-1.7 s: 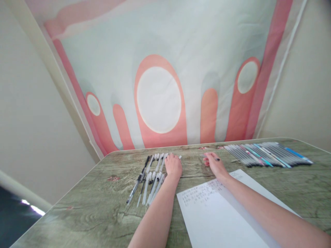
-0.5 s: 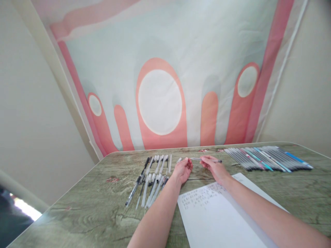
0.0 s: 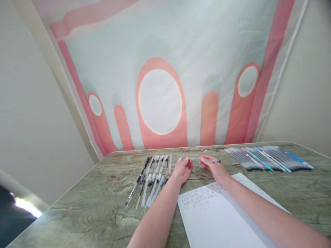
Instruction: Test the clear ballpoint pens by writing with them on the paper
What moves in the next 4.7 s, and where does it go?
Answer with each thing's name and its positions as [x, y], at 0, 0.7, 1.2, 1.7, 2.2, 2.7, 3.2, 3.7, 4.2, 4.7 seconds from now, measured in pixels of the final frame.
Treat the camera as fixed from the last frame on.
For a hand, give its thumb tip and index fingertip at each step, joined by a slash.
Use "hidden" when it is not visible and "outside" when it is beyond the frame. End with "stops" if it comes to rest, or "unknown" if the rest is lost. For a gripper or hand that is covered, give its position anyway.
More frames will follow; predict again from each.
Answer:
clear ballpoint pen with black end: [205, 160] [205, 160] [204, 160] [204, 160] [209, 159] [208, 159] [209, 159] [202, 160] [200, 160] [196, 163]
translucent pen cap: [179, 161] [179, 160] [179, 160] [179, 160] hidden hidden hidden [185, 158] stops
left hand: [188, 158]/[188, 159] [189, 158]/[189, 159] [188, 158]/[188, 159] [190, 158]/[189, 160] [184, 163]/[187, 159] [183, 164]/[184, 162] [186, 161]/[187, 156] [185, 156]/[182, 155] [186, 156]/[184, 155] [192, 157]/[184, 153]
right hand: [202, 159]/[200, 159] [202, 159]/[200, 159] [202, 159]/[199, 159] [202, 159]/[199, 159] [207, 156]/[204, 156] [207, 156]/[204, 156] [209, 156]/[205, 156] [204, 158]/[200, 158] [202, 159]/[198, 157] [198, 165]/[193, 159]

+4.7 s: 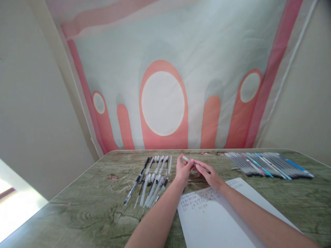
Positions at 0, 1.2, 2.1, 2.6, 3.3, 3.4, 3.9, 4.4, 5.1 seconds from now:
clear ballpoint pen with black end: [197, 165] [195, 165] [201, 160] [233, 160] [229, 162] stops
clear pen barrel: [170, 165] [170, 165] [170, 165] [170, 165] [167, 165] [167, 164] [179, 166] [195, 167] [209, 163]
translucent pen cap: [185, 158] [187, 157] [190, 151] [225, 154] hidden hidden hidden hidden hidden
left hand: [193, 160]/[184, 155] [195, 161]/[186, 153] [197, 163]/[187, 153] [205, 174]/[200, 164] [173, 164]/[174, 163] [173, 164]/[174, 163] [181, 168]/[182, 168] [194, 169]/[196, 166] [173, 164]/[172, 163]
right hand: [198, 167]/[193, 161] [198, 169]/[195, 166] [202, 164]/[203, 167] [239, 163]/[236, 163] [224, 162]/[228, 162] [220, 164]/[224, 164] [212, 168]/[215, 170] [202, 167]/[205, 174] [211, 160]/[210, 162]

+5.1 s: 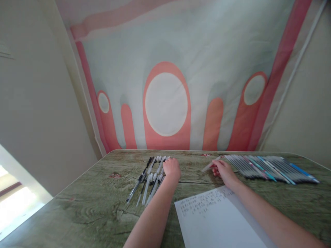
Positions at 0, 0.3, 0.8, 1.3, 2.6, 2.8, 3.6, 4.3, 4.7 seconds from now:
thin pen ink refill: [170, 163] [170, 163] [195, 165] [199, 165] hidden hidden hidden hidden hidden
small black pen tip: hidden hidden hidden hidden hidden hidden [169, 158] [200, 163] [200, 163]
left hand: [175, 164]/[174, 164] [173, 164]/[173, 163] [191, 168]/[193, 168] [193, 170]/[195, 169] [183, 160]/[184, 156] [171, 163]/[172, 162] [175, 165]/[177, 163] [199, 163]/[200, 162] [199, 164]/[199, 164]
right hand: [213, 161]/[213, 164] [215, 160]/[215, 163] [218, 159]/[219, 161] [220, 158]/[222, 161] [214, 161]/[215, 161] stops

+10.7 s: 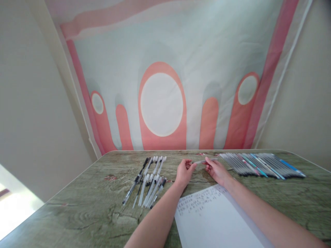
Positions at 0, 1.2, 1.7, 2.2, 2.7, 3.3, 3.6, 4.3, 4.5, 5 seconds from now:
clear pen barrel: [205, 161] [205, 161] [206, 160] [206, 159] [222, 156] [231, 146] [230, 162] [235, 166] stops
small black pen tip: [193, 163] [194, 164] [195, 162] [195, 161] [203, 155] [213, 147] hidden hidden hidden hidden
left hand: [194, 164]/[193, 163] [193, 163]/[194, 169] [194, 163]/[194, 168] [194, 161]/[194, 166] [214, 203]/[210, 174] [204, 191]/[200, 169] [204, 191]/[201, 171] [214, 188]/[219, 184] [213, 186]/[218, 183] [213, 185]/[218, 183]
right hand: [206, 159]/[207, 161] [206, 159]/[207, 162] [207, 157]/[208, 161] [204, 163]/[205, 156] [221, 152]/[216, 149] [219, 145]/[217, 146] [220, 163]/[219, 164] [225, 167]/[225, 169] stops

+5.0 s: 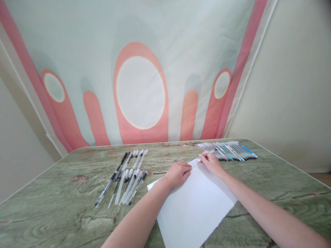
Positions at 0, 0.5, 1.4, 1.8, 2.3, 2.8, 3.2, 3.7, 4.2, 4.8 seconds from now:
clear pen barrel: [208, 154] [209, 154] [209, 154] [208, 154] [181, 147] [185, 147] stops
right hand: [201, 155]/[202, 159] [201, 155]/[202, 159] [201, 155]/[202, 158] [200, 155]/[199, 156] [176, 148]/[173, 148] [179, 148]/[176, 148] stops

